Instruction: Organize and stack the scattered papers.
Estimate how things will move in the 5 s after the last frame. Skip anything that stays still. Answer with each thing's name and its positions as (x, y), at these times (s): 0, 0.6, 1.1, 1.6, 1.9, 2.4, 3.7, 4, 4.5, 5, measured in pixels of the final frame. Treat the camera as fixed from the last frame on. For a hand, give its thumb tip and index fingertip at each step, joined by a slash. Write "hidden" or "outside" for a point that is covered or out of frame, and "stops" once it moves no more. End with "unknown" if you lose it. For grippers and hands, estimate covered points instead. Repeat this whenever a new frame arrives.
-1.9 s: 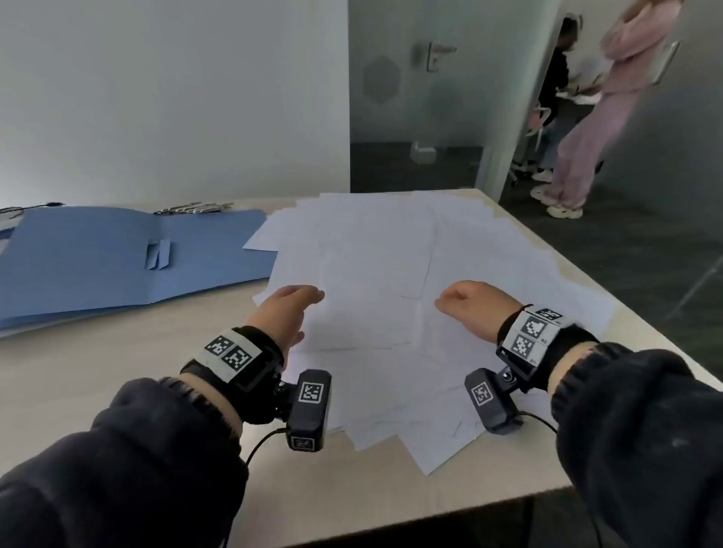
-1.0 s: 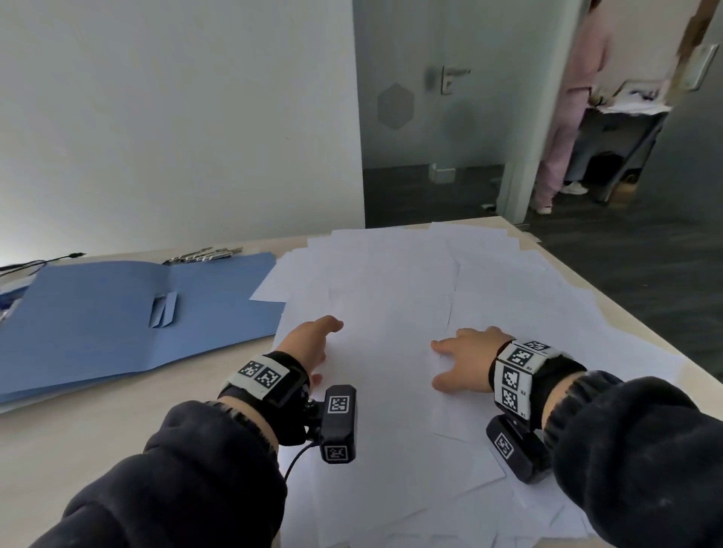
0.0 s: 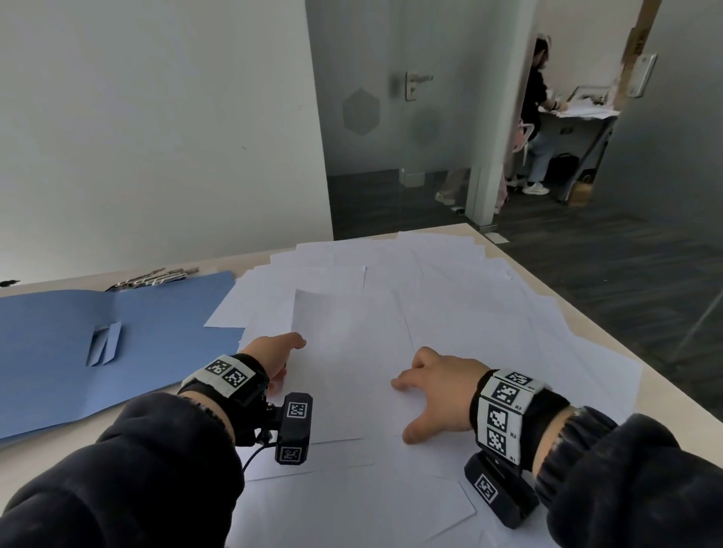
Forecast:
stack of white paper sheets: (350, 364) (352, 366) (350, 365) (336, 373) (295, 378) (297, 372) (446, 374) (472, 379) (497, 387) (522, 393)
left hand: (300, 343)/(289, 361) (312, 338)/(300, 355) (313, 325)/(302, 338) (291, 379)/(291, 378) (239, 375)/(239, 370) (238, 370)/(244, 363) (406, 361)/(397, 354) (428, 354)/(421, 354) (447, 357)/(438, 359) (446, 360)/(444, 360)
right hand: (401, 439)/(394, 383) (403, 441)/(392, 385) (404, 445)/(394, 389) (402, 451)/(384, 348) (400, 456)/(385, 359) (401, 453)/(389, 364) (605, 315)/(594, 337) (592, 317)/(575, 340) (595, 317)/(584, 338) (563, 336)/(563, 355)

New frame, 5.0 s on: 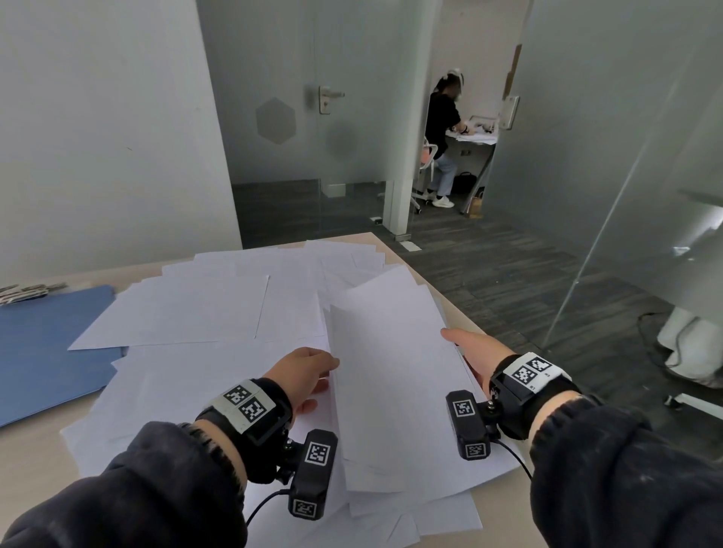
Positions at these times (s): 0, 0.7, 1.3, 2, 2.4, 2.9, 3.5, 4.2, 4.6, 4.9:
stack of white paper sheets: (401, 384) (405, 369) (438, 337) (367, 282) (379, 306) (386, 317) (449, 319) (378, 365) (351, 399) (351, 400)
left hand: (334, 361)/(335, 361) (325, 372)/(322, 369) (312, 374)/(317, 377) (310, 308)/(311, 293) (320, 343)/(323, 318) (320, 349)/(325, 325) (224, 372)/(217, 372) (254, 394)/(254, 376) (266, 392)/(268, 374) (193, 372)/(184, 361)
right hand: (435, 330)/(439, 347) (454, 359)/(453, 353) (489, 336)/(489, 338) (430, 325)/(418, 313) (422, 356)/(405, 336) (423, 356)/(411, 333) (464, 340)/(461, 338) (393, 372)/(387, 368) (384, 375)/(377, 374) (385, 379)/(379, 377)

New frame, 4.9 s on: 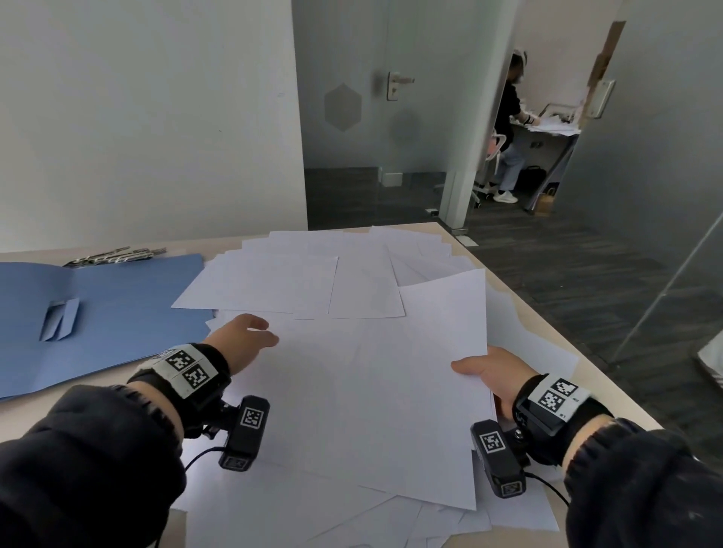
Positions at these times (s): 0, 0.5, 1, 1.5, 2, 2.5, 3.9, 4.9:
stack of white paper sheets: (418, 384) (399, 395) (417, 378) (469, 326) (375, 386) (346, 409) (235, 357) (232, 359)
left hand: (276, 337)/(267, 327) (280, 365)/(262, 345) (257, 370)/(241, 362) (251, 386)/(246, 389) (262, 350)/(253, 369) (279, 364)/(286, 358) (187, 367)/(191, 356) (181, 369)/(185, 360)
right hand: (454, 368)/(448, 365) (454, 379)/(447, 378) (499, 372)/(498, 376) (512, 344)/(506, 335) (440, 365)/(440, 350) (391, 376)/(388, 345) (375, 291)/(384, 291) (360, 276)/(350, 279)

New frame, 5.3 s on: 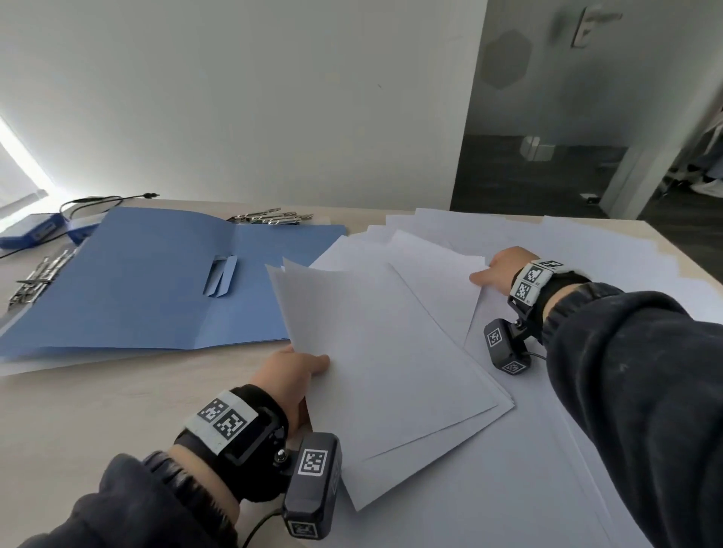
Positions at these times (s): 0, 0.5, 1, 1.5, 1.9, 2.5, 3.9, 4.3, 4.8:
stack of white paper sheets: (384, 367) (399, 428) (506, 521) hidden hidden hidden outside stops
stack of white paper sheets: hidden hidden hidden hidden hidden hidden (423, 471) (423, 471) (456, 485)
left hand: (325, 368)/(331, 359) (330, 376)/(333, 368) (381, 347)/(373, 374) (385, 338)/(380, 319) (383, 324)/(365, 279) (388, 320)/(382, 297) (145, 379)/(171, 341) (306, 406)/(324, 358) (390, 454)/(398, 437)
right hand: (472, 273)/(492, 277) (640, 309)/(645, 304) (576, 406)/(541, 363) (519, 346)/(523, 329) (512, 346)/(508, 316) (533, 332)/(530, 300) (470, 348)/(464, 356) (531, 382)/(529, 393) (519, 405)/(511, 405)

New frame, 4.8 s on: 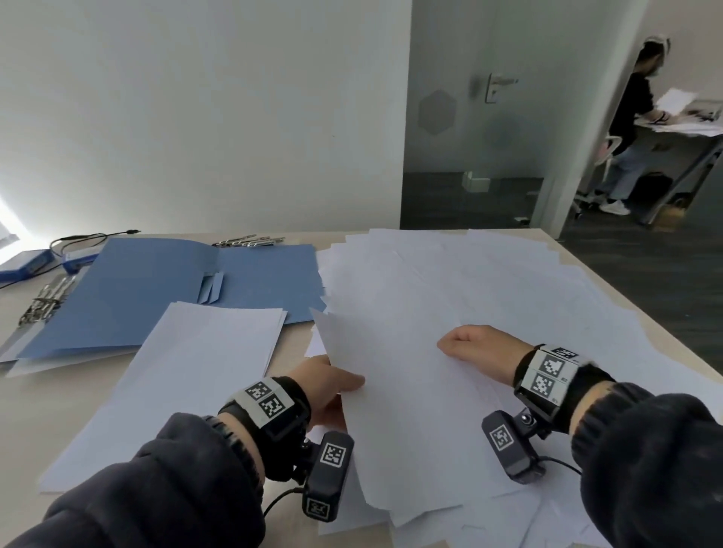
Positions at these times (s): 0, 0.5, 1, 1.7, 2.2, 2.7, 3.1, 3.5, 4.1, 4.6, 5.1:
stack of white paper sheets: (407, 412) (390, 395) (338, 397) (301, 402) (307, 375) (322, 349) (342, 336) (338, 328) (342, 285) (272, 331) (176, 341)
left hand: (356, 386)/(361, 377) (325, 366)/(333, 358) (272, 372)/(283, 357) (225, 382)/(236, 365) (224, 369)/(232, 354) (256, 339)/(261, 326) (270, 336)/(276, 329) (290, 321)/(291, 315) (291, 297)/(287, 274) (204, 334)/(211, 310) (174, 347)/(152, 316)
right hand: (440, 342)/(438, 347) (486, 333)/(487, 333) (445, 320)/(449, 311) (370, 312)/(376, 313) (415, 317)/(410, 316) (397, 333)/(399, 325) (421, 329)/(413, 319) (382, 311)/(396, 308) (383, 294)/(381, 274) (371, 294)/(364, 293) (378, 322)/(376, 329)

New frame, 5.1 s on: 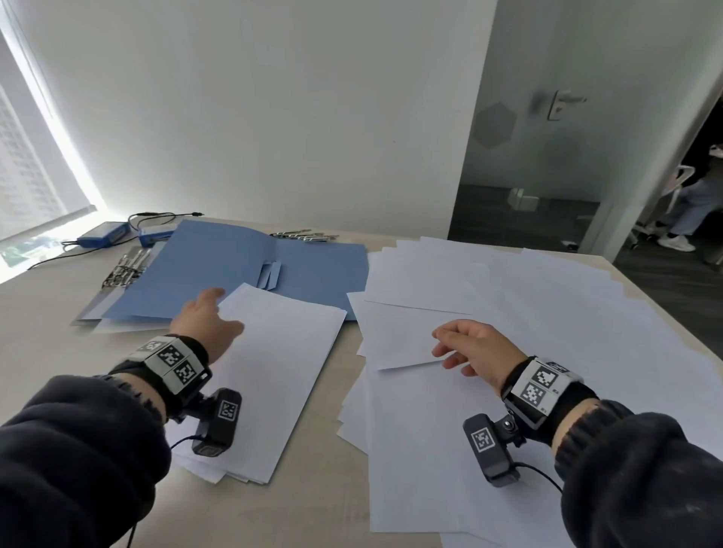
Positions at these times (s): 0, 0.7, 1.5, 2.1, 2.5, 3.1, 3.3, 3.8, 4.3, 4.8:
bunch of white paper sheets: (412, 325) (454, 311) (453, 288) (446, 298) (446, 306) (449, 355) (463, 361) (463, 365) (477, 363) (527, 309)
left hand: (239, 327)/(221, 295) (373, 308)/(374, 306) (375, 291)/(363, 305) (372, 312)/(364, 317) (369, 329)/(357, 325) (374, 369)/(361, 367) (374, 367)/(363, 363) (360, 371)/(364, 361) (382, 347)/(368, 356) (389, 290)/(389, 290)
right hand: (438, 331)/(434, 337) (506, 336)/(509, 321) (494, 337)/(502, 318) (514, 332)/(524, 321) (506, 312)/(502, 316) (516, 362)/(513, 335) (554, 408)/(531, 347) (549, 362)/(557, 360) (535, 351)/(537, 359) (549, 324)/(546, 311)

